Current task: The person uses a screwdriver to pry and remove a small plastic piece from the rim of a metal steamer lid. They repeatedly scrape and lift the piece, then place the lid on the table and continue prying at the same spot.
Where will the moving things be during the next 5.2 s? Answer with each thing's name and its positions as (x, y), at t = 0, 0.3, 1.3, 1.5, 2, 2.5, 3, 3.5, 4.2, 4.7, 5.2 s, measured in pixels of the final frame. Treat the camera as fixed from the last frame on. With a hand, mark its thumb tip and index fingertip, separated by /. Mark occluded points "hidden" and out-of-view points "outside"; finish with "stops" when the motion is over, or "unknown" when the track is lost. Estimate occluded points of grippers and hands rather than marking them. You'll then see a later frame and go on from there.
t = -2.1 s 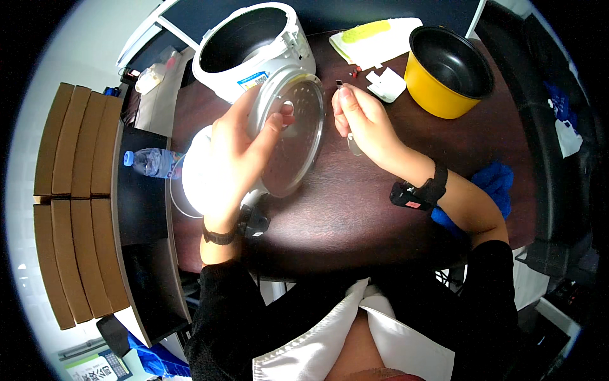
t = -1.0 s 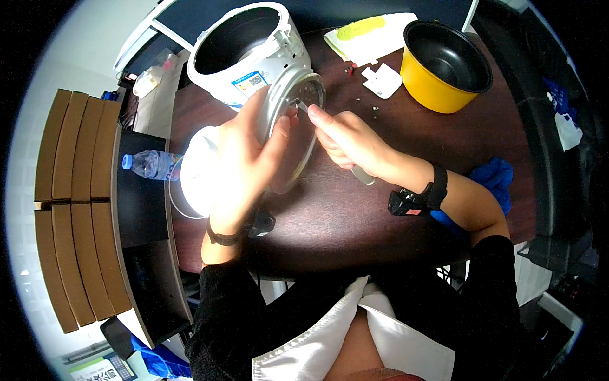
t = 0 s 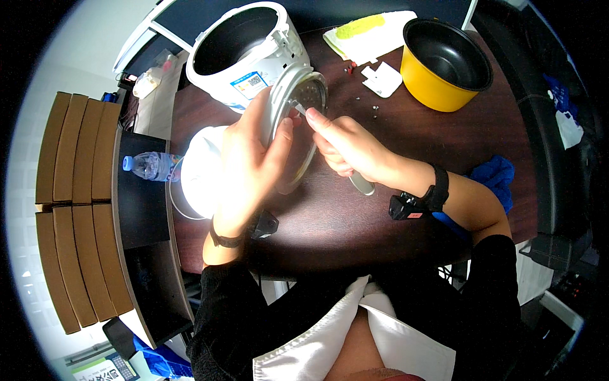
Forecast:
grey-handled screwdriver: (342, 158) (341, 161) (306, 109) (303, 109) (301, 112) (313, 87) (349, 153) (351, 154) (359, 143) (354, 155) (356, 156)
right hand: (312, 109)/(341, 148) (311, 112)/(342, 153) (307, 113)/(344, 136) (307, 116)/(345, 140) (307, 121)/(345, 141) (313, 102)/(353, 127) (306, 110)/(345, 150) (305, 119)/(344, 153) (310, 103)/(356, 142) (308, 112)/(352, 149) (310, 112)/(350, 151)

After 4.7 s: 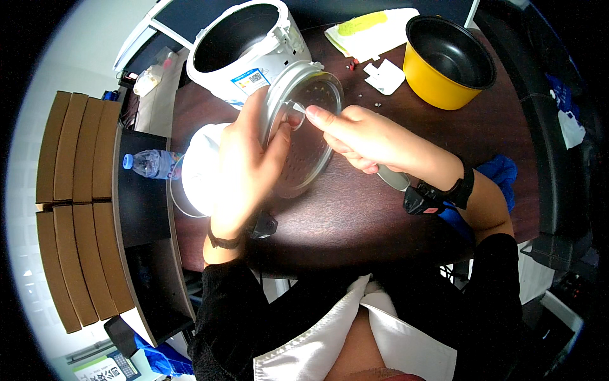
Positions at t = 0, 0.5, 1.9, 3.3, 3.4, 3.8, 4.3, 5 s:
round perforated metal lid plate: (307, 135) (306, 135) (307, 133) (311, 119) (310, 119) (308, 118) (312, 128) (324, 157)
white plastic lid ring: (272, 105) (273, 107) (278, 106) (271, 95) (271, 96) (279, 95) (282, 100) (301, 108)
grey-handled screwdriver: (357, 152) (358, 154) (307, 111) (358, 149) (358, 149) (359, 151) (325, 93) (330, 134)
left hand: (281, 123)/(271, 89) (284, 124)/(270, 89) (286, 127)/(274, 92) (286, 119)/(268, 81) (286, 119)/(268, 79) (288, 125)/(264, 87) (294, 123)/(277, 86) (304, 144)/(290, 100)
right hand: (310, 109)/(354, 147) (312, 109)/(352, 149) (311, 119)/(352, 137) (313, 107)/(354, 151) (313, 107)/(354, 151) (312, 117)/(357, 154) (308, 104)/(338, 122) (312, 126)/(319, 114)

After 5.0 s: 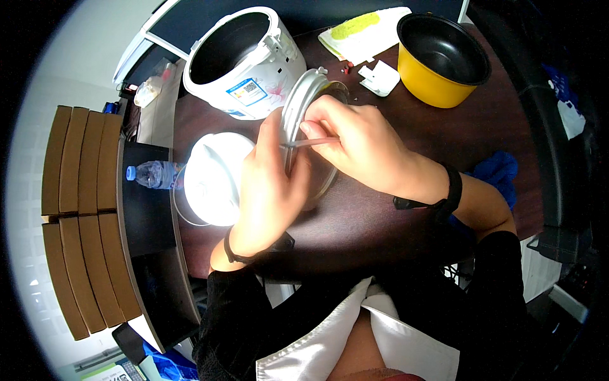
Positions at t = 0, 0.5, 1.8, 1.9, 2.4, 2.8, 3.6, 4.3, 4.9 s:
round perforated metal lid plate: (319, 164) (316, 164) (278, 139) (278, 140) (273, 137) (280, 140) (308, 143) (355, 197) (343, 180)
white plastic lid ring: (293, 116) (287, 119) (243, 118) (244, 118) (241, 112) (243, 111) (233, 182) (271, 168) (296, 203)
grey-handled screwdriver: (322, 141) (321, 137) (365, 90) (367, 88) (405, 94) (423, 116) (396, 133) stops
left hand: (299, 152)/(282, 109) (297, 148)/(278, 108) (260, 128)/(236, 100) (261, 128)/(237, 99) (254, 124)/(238, 102) (262, 120)/(243, 93) (235, 110)/(246, 93) (218, 151)/(236, 148) (282, 160)/(290, 153)
right hand: (305, 134)/(311, 122) (304, 136)/(314, 121) (365, 101)/(375, 98) (365, 99)/(376, 98) (373, 92)/(390, 97) (428, 126)/(425, 122) (369, 112)/(362, 121) (390, 174)/(385, 181) (376, 157)/(374, 165)

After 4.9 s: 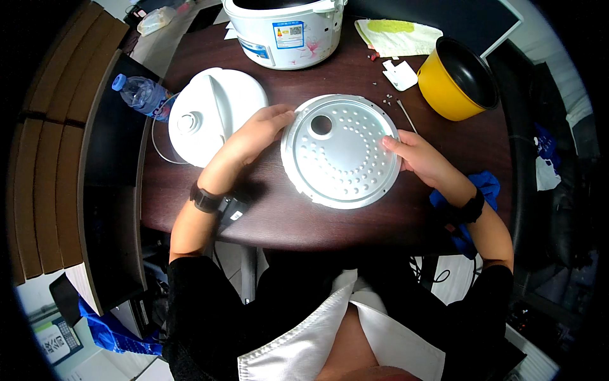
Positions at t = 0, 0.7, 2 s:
left hand: (291, 113)/(296, 111) (297, 133)/(306, 117) (309, 131)/(323, 130)
right hand: (384, 138)/(376, 146) (381, 139)/(385, 144) (428, 204)/(447, 169)

